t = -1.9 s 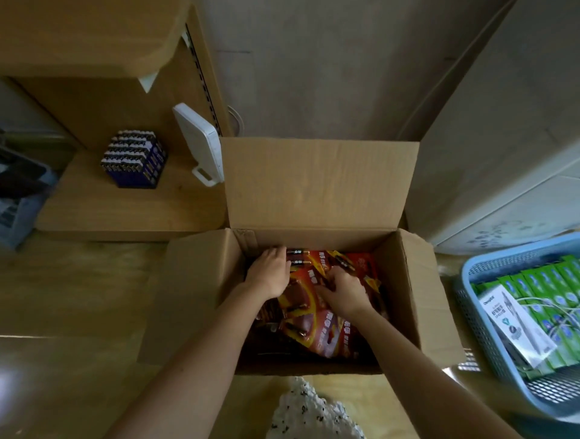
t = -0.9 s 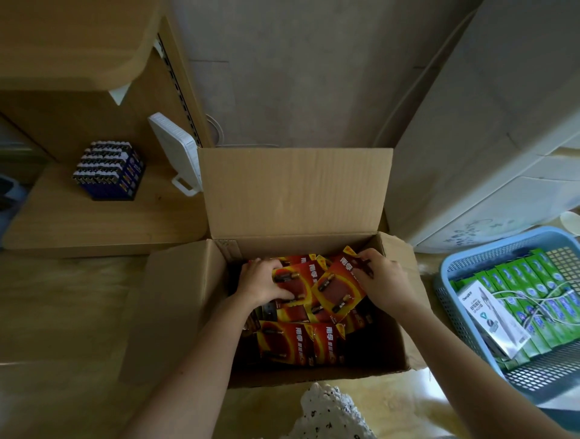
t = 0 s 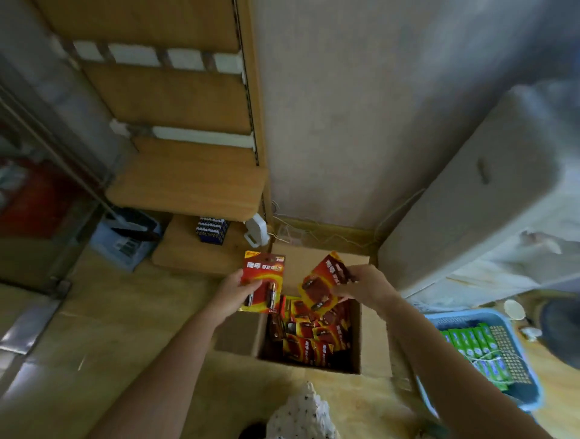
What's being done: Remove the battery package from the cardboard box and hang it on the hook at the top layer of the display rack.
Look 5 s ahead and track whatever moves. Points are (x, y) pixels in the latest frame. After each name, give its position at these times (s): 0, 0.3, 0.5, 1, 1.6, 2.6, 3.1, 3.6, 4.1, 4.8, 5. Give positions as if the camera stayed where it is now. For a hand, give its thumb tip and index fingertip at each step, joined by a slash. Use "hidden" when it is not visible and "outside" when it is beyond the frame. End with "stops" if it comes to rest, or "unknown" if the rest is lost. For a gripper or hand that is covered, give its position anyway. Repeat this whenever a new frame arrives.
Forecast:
red two-battery pack: (262, 281) (154, 232) outside outside outside outside outside outside outside stops
red two-battery pack: (324, 283) (266, 198) (118, 99) outside outside outside outside outside outside stops
left hand: (264, 279)/(263, 275) (153, 223)/(162, 214) outside/(7, 159) outside outside outside outside outside outside (42, 110)/(53, 123) (125, 184)/(127, 198)
right hand: (328, 289)/(332, 286) (280, 186)/(290, 186) (114, 52)/(142, 75) outside outside outside outside outside outside (147, 155)/(157, 150) (227, 221)/(228, 210)

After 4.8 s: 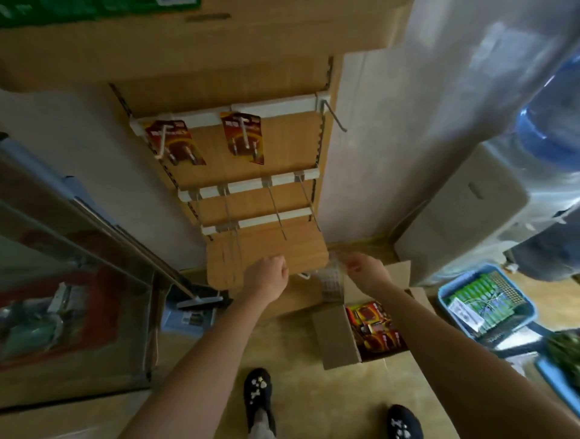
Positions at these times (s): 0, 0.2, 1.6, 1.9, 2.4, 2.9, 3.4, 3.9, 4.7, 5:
red two-battery pack: hidden hidden (374, 311) (372, 312) (376, 315) (390, 288) (299, 270) (176, 227) (167, 185) (171, 179)
red two-battery pack: hidden hidden (397, 324) (398, 327) (404, 315) (437, 277) (360, 253) (261, 208) (255, 168) (255, 168)
left hand: (286, 263)/(283, 266) (342, 287)/(339, 293) (379, 314)/(367, 301) (377, 317)/(362, 302) (379, 317)/(373, 312) (396, 288)/(387, 279) (310, 271)/(293, 256) (177, 228)/(167, 213) (165, 184)/(159, 171) (170, 177)/(164, 166)
right hand: (351, 267)/(342, 259) (404, 287)/(393, 279) (402, 324)/(406, 316) (403, 328)/(404, 322) (408, 313)/(408, 310) (442, 270)/(441, 271) (370, 233)/(360, 229) (262, 180)/(262, 180) (255, 145)/(254, 147) (254, 145)/(255, 149)

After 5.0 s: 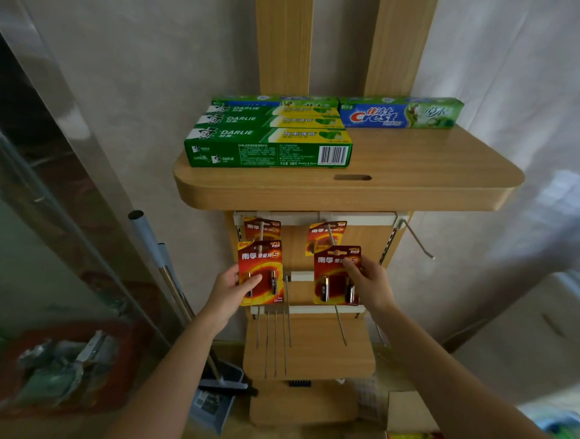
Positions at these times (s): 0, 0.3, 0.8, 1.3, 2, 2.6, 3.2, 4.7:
red two-battery pack: (261, 272) (264, 263) (263, 250) (261, 236) stops
red two-battery pack: (337, 275) (337, 279) (328, 254) (325, 237) stops
left hand: (263, 272)/(260, 261) (266, 264)/(263, 253) (260, 246)/(258, 239) (251, 256)/(239, 253) (359, 405)/(359, 406) outside outside outside/(469, 438)
right hand: (344, 257)/(341, 258) (346, 263)/(341, 261) (341, 241)/(338, 244) (341, 248)/(350, 237) (438, 428)/(428, 419) outside outside (537, 434)/(539, 438)

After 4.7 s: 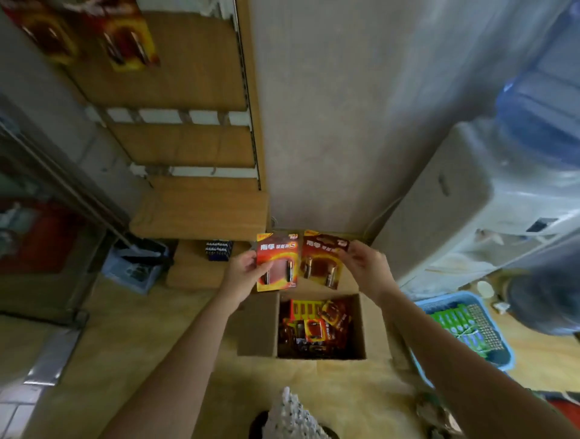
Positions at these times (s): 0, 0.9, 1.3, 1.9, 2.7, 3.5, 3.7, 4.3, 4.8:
red two-battery pack: (277, 262) outside outside outside (36, 41) (40, 28) stops
red two-battery pack: (324, 260) (61, 86) (69, 54) (87, 53) (120, 41) (121, 28) stops
left hand: (274, 260)/(271, 255) outside outside outside outside/(4, 23) (49, 94)/(59, 98) (93, 122)/(100, 127) (263, 262)/(265, 265) (297, 304)/(298, 305)
right hand: (339, 251)/(339, 255) (46, 27)/(76, 50) outside/(76, 23) (77, 6)/(98, 27) (119, 6)/(134, 21) (152, 110)/(158, 109) (172, 139)/(180, 140) (351, 281)/(343, 276) (348, 322)/(344, 317)

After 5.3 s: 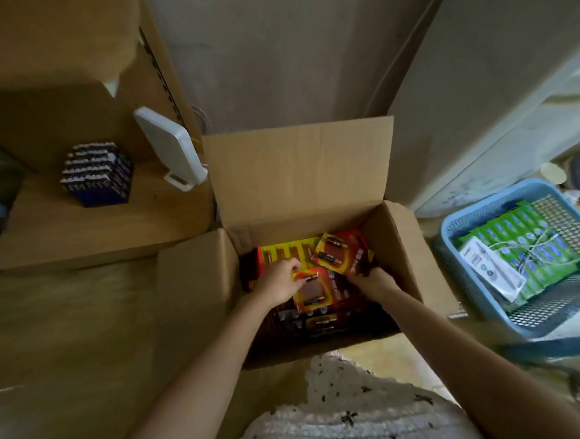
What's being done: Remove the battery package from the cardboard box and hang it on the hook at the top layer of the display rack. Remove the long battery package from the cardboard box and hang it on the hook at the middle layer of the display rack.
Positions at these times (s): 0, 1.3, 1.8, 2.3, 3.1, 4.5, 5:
red two-battery pack: (316, 289) (140, 46) hidden hidden hidden hidden hidden
red two-battery pack: (340, 254) (379, 9) hidden hidden hidden hidden hidden
left hand: (306, 277)/(303, 265) (132, 34)/(111, 4) unknown
right hand: (343, 271)/(356, 278) outside unknown

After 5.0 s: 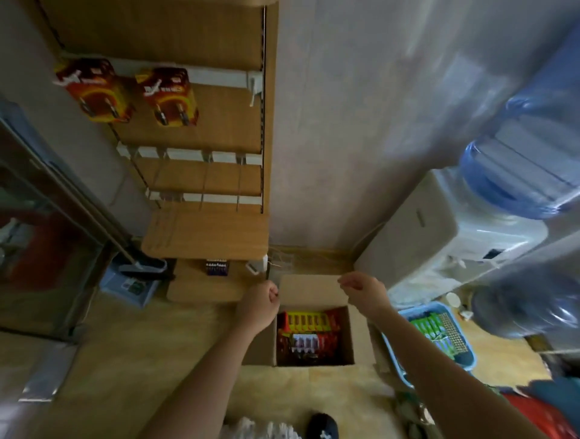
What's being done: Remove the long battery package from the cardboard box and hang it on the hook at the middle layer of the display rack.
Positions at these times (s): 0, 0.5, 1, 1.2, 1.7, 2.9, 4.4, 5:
long yellow battery pack: (309, 321) (309, 321) (309, 321) (315, 323) (313, 321) (312, 327) (182, 258) (202, 250)
long yellow battery pack: hidden hidden hidden hidden (310, 331) (346, 327) (225, 242) (232, 244)
left hand: (278, 294)/(280, 293) (294, 323)/(294, 320) (307, 317)/(306, 311) (305, 316)/(304, 310) (303, 313)/(300, 313) (311, 331)/(312, 329) (175, 242)/(181, 240) (192, 247)/(197, 243)
right hand: (347, 287)/(337, 283) (352, 319)/(345, 316) (332, 333)/(328, 332) (324, 330)/(324, 333) (322, 323)/(322, 325) (350, 328)/(353, 337) (243, 219)/(240, 222) (246, 226)/(243, 231)

